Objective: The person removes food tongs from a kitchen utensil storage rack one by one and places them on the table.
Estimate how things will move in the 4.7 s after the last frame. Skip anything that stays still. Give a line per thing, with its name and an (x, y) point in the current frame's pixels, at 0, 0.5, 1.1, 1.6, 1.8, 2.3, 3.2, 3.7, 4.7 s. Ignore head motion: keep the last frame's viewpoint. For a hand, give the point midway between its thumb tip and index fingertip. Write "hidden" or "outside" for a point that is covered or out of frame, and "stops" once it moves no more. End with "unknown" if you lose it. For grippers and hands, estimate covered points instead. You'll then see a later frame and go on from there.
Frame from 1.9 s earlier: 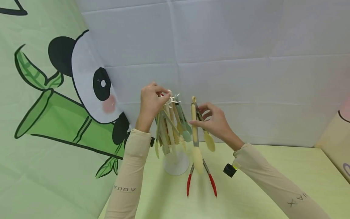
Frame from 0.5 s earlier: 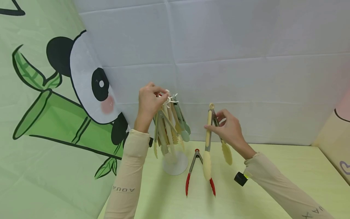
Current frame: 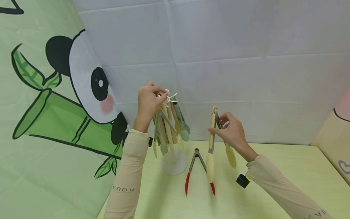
yellow silicone-tipped tongs: (219, 144) (221, 147) (223, 149) (224, 152) (225, 152) (225, 156) (226, 163) (225, 167) (226, 170)
right hand: (208, 125) (211, 128) (213, 131) (215, 133) (215, 134) (215, 138) (216, 146) (215, 150) (216, 157)

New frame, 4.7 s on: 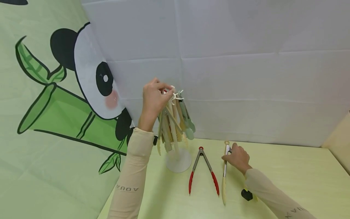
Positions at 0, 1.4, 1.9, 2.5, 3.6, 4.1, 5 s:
right hand: (222, 155) (223, 157) (224, 156) (226, 153) (224, 140) (223, 136) (217, 133)

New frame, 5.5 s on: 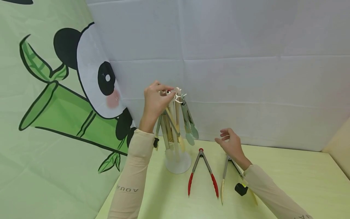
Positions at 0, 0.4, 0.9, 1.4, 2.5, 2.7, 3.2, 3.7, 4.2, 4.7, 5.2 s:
mint green silicone-tipped tongs: (188, 120) (188, 120) (188, 120) (188, 120) (188, 120) (188, 120) (183, 124) (192, 123) (199, 130) (198, 133) (199, 136)
left hand: (170, 91) (169, 92) (168, 92) (170, 91) (168, 92) (167, 92) (165, 92) (172, 92) (179, 94) (176, 96) (173, 96)
right hand: (213, 135) (207, 134) (202, 132) (200, 128) (185, 122) (182, 121) (178, 120) (184, 121) (192, 126) (192, 126) (194, 128)

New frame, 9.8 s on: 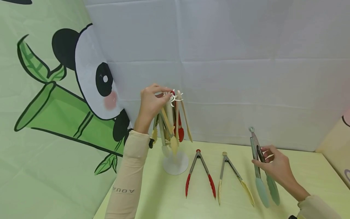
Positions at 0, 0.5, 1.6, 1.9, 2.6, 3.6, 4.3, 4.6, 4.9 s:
mint green silicone-tipped tongs: hidden (270, 167) (256, 181) (251, 185) (254, 183) (257, 178) (244, 197) stops
right hand: (250, 155) (252, 162) (253, 174) (252, 177) (252, 177) (249, 175) (249, 170) (245, 164) (238, 155)

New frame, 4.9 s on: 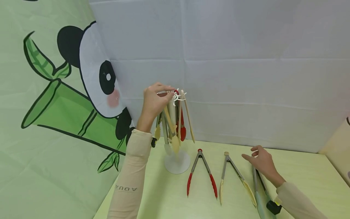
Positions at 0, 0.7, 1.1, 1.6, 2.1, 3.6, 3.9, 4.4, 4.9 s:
right hand: (241, 153) (227, 140) (217, 133) (208, 127) (204, 124) (180, 117) (177, 115) stops

